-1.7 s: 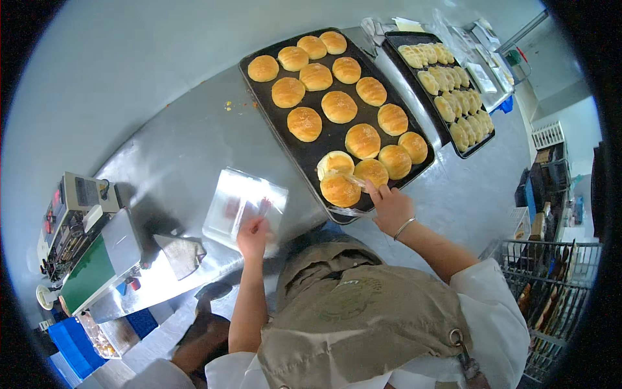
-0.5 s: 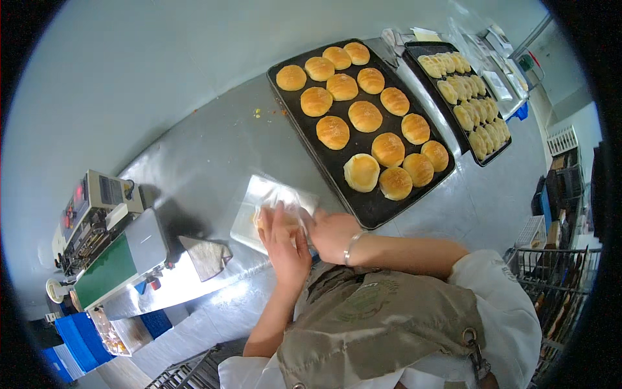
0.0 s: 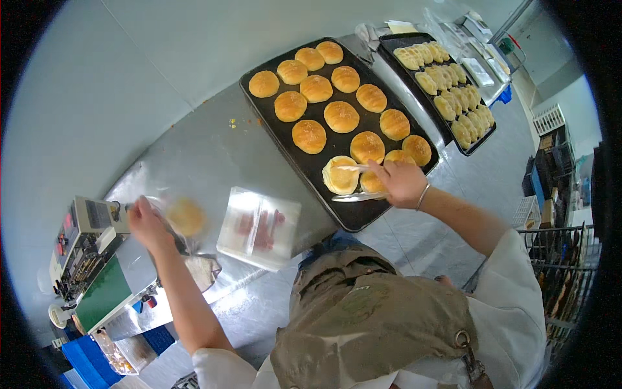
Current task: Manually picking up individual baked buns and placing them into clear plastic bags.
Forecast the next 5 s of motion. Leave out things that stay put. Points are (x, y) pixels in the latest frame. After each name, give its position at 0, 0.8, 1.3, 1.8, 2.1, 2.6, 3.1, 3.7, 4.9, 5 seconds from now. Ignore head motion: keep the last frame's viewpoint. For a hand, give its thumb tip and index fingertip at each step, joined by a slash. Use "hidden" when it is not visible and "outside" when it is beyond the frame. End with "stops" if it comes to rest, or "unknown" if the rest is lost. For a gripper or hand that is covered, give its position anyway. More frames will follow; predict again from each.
metal tongs: (362, 183) (352, 188) (319, 228) (328, 183) (333, 156) (332, 162) (309, 229) (315, 128) (309, 222) (319, 203)
golden bun: (186, 217) (183, 171) stops
golden bun: (340, 175) (331, 169) (298, 225) (251, 219) (183, 209) stops
golden bun: (309, 136) (309, 136) (309, 136) (309, 136) (309, 136) (308, 145) (289, 234) (203, 163) (216, 114) (216, 114)
golden bun: (290, 106) (290, 106) (290, 106) (290, 106) (290, 106) (290, 106) (290, 106) (290, 106) (293, 227) (280, 208)
clear plastic bag: (180, 214) (184, 166) stops
clear plastic bag: (259, 228) (258, 225) (266, 223) (252, 215) (182, 206) stops
clear plastic bag: hidden hidden hidden hidden (259, 226) (259, 224) (279, 227) (199, 160) (216, 110) (216, 110)
clear plastic bag: hidden hidden hidden hidden hidden hidden hidden (258, 224) (283, 223) (278, 211)
left hand: (150, 197)/(152, 200) (282, 239)/(279, 240) (275, 232)/(270, 231) (256, 237)/(252, 233) (167, 205)/(169, 210) (286, 240)/(282, 237) (279, 234)/(275, 232) (186, 176)/(191, 178) (279, 226)/(271, 222) (290, 228)/(285, 221)
right hand: (387, 192)/(372, 165) (358, 215)/(375, 175) (342, 244)/(328, 211) (300, 250)/(287, 207) (343, 183)/(352, 152) (344, 182)/(345, 151) (334, 241)/(316, 211) (342, 146)/(331, 113) (333, 234)/(319, 203) (316, 234)/(305, 200)

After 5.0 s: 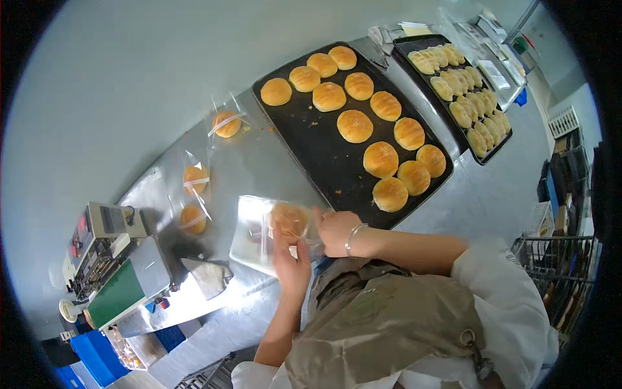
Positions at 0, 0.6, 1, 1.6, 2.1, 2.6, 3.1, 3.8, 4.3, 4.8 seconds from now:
metal tongs: (328, 216) (368, 136) (349, 180) (312, 238) (279, 232) (294, 107) (320, 150) (305, 235) (306, 221) (331, 160)
golden bun: (289, 221) (236, 154) stops
golden bun: (355, 125) (354, 127) (334, 165) (294, 238) (254, 230) (171, 172) stops
golden bun: (276, 91) (276, 91) (276, 91) (276, 91) (276, 91) (276, 91) (289, 142) (279, 235) (280, 215) (259, 202)
clear plastic bag: (287, 224) (236, 155) stops
clear plastic bag: hidden (271, 235) (269, 235) (284, 235) (256, 229) (171, 169) stops
clear plastic bag: hidden hidden hidden hidden hidden (269, 232) (271, 236) (267, 231) (270, 217) (263, 198)
left hand: (298, 242)/(293, 235) (270, 218)/(265, 215) (300, 251)/(294, 248) (287, 252)/(284, 250) (242, 241)/(241, 240) (183, 205)/(186, 204) (296, 254)/(294, 253) (271, 245)/(266, 244) (273, 240)/(268, 242) (258, 214)/(254, 210)
right hand: (324, 248)/(313, 214) (381, 155)/(384, 124) (356, 200)/(366, 165) (336, 249)/(315, 219) (304, 252)/(288, 211) (300, 122)/(311, 96) (333, 168)/(326, 133) (326, 246)/(308, 216) (327, 238)/(307, 206) (299, 235)/(294, 186)

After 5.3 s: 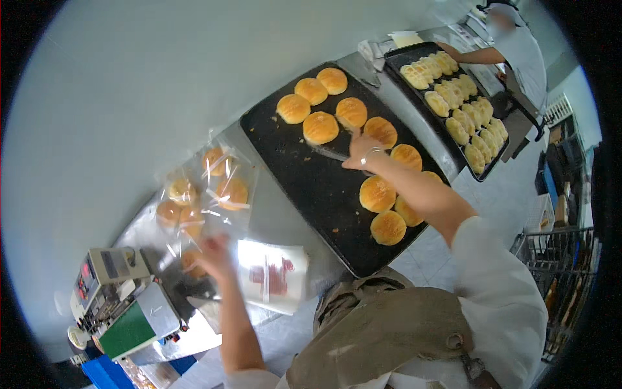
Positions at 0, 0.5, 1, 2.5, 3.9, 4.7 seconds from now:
metal tongs: (337, 145) (318, 197) (310, 279) (308, 174) (325, 162) (302, 275)
golden bun: (320, 127) (294, 193) (295, 276) (174, 194) stops
golden bun: (293, 108) (293, 108) (293, 108) (287, 165) (175, 249) (175, 249)
golden bun: (351, 113) (351, 113) (351, 113) (351, 113) (308, 165) (289, 275)
clear plastic bag: (271, 275) (264, 279) (280, 271) (173, 192) stops
clear plastic bag: hidden hidden hidden (272, 269) (174, 247) (174, 247)
left hand: (219, 240)/(217, 241) (285, 292)/(283, 294) (282, 284)/(280, 282) (286, 279)/(286, 284) (298, 286)/(293, 279) (287, 285)/(287, 289)
right hand: (346, 162)/(355, 131) (333, 219)/(329, 181) (336, 289)/(316, 260) (319, 194)/(319, 157) (348, 171)/(336, 142) (323, 283)/(302, 255)

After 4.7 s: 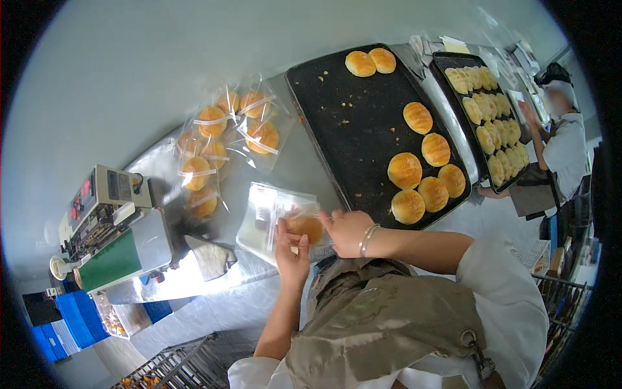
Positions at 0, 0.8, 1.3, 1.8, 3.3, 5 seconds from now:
metal tongs: (320, 230) (341, 168) (351, 137) (332, 221) (377, 84) (395, 135)
golden bun: (304, 229) (224, 145) stops
golden bun: (361, 63) (359, 65) (341, 135) (313, 220) (151, 155) (151, 155)
golden bun: (382, 60) (382, 60) (382, 60) (382, 60) (358, 72) (165, 173)
golden bun: (418, 118) (418, 118) (418, 118) (418, 118) (418, 118) (381, 127)
clear plastic bag: (294, 223) (225, 143) stops
clear plastic bag: hidden (275, 226) (282, 225) (295, 218) (152, 153) (152, 153)
clear plastic bag: hidden hidden hidden hidden (279, 235) (165, 173)
left hand: (302, 236)/(300, 240) (296, 235)/(293, 225) (296, 242)/(295, 244) (292, 235)/(289, 234) (310, 250)/(306, 242) (305, 239)/(295, 225)
right hand: (338, 243)/(325, 209) (382, 79)/(382, 62) (365, 163)/(368, 126) (348, 238)/(334, 207) (378, 96)/(387, 82) (404, 153)/(405, 123)

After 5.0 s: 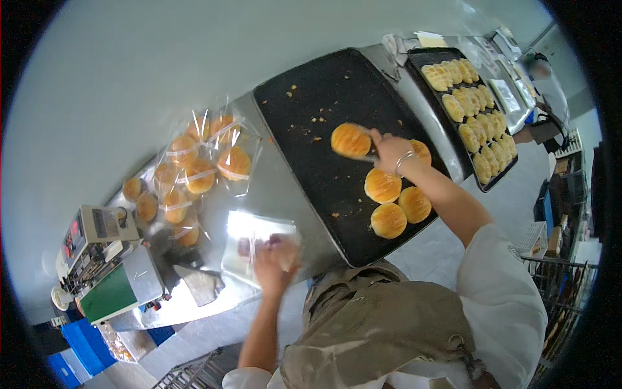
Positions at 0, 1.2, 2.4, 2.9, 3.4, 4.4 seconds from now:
metal tongs: (367, 146) (305, 266) (321, 259) (379, 210) (421, 168) (315, 255)
golden bun: (351, 140) (234, 261) (154, 256) stops
golden bun: (383, 185) (383, 185) (288, 268) (253, 264) (140, 217) (140, 217)
golden bun: (420, 153) (420, 153) (420, 153) (420, 153) (406, 153) (288, 266)
clear plastic bag: (260, 247) (235, 259) (154, 253) stops
clear plastic bag: hidden hidden (262, 256) (255, 264) (140, 211) (140, 211)
left hand: (287, 260)/(276, 249) (195, 263)/(195, 265) (274, 258)/(275, 259) (269, 261)/(260, 255) (208, 239)/(201, 229) (272, 259)/(272, 260)
right hand: (378, 164)/(377, 131) (325, 286)/(308, 246) (338, 271)/(327, 234) (304, 276)/(291, 240) (432, 194)/(447, 170) (330, 269)/(316, 236)

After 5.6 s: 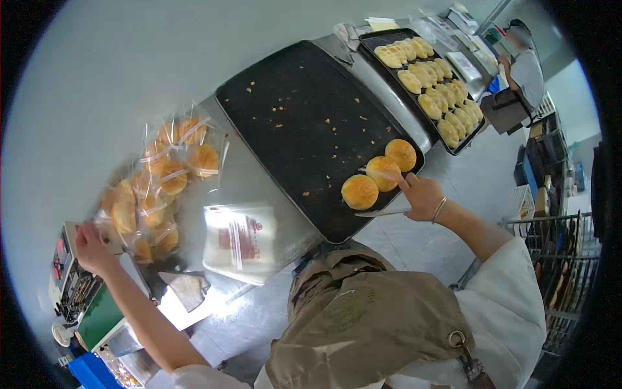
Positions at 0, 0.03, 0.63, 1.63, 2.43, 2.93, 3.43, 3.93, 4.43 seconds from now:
metal tongs: (384, 194) (385, 194) (335, 194) (361, 187) (341, 185) (297, 231) (285, 224) (418, 171) (385, 182)
golden bun: (360, 192) (360, 192) (317, 188) (146, 250) (147, 242) (147, 242) hidden hidden hidden
golden bun: (383, 173) (383, 173) (383, 173) (383, 173) (323, 183) (274, 235) (156, 241) (148, 240) (148, 240)
golden bun: (400, 156) (400, 156) (400, 156) (400, 156) (400, 156) (400, 156) (400, 156) (400, 156) (360, 168)
clear plastic bag: (239, 242) (239, 242) (242, 236) (140, 247) (147, 241) (147, 241) hidden hidden hidden
clear plastic bag: hidden hidden hidden (241, 241) (241, 236) (251, 233) (153, 242) (148, 239) (148, 239)
left hand: (106, 225)/(107, 224) (111, 222)/(112, 222) (264, 252)/(262, 252) (103, 248)/(109, 246) (262, 252)/(260, 254) (257, 248)/(256, 249) (121, 248)/(128, 250) (245, 247)/(234, 237) (260, 253)/(258, 256)
right hand: (405, 211)/(393, 176) (407, 211)/(396, 176) (346, 214)/(347, 179) (387, 208)/(378, 174) (354, 207)/(354, 172) (318, 244)/(297, 216) (325, 233)/(305, 191) (424, 196)/(441, 161) (389, 204)/(390, 172)

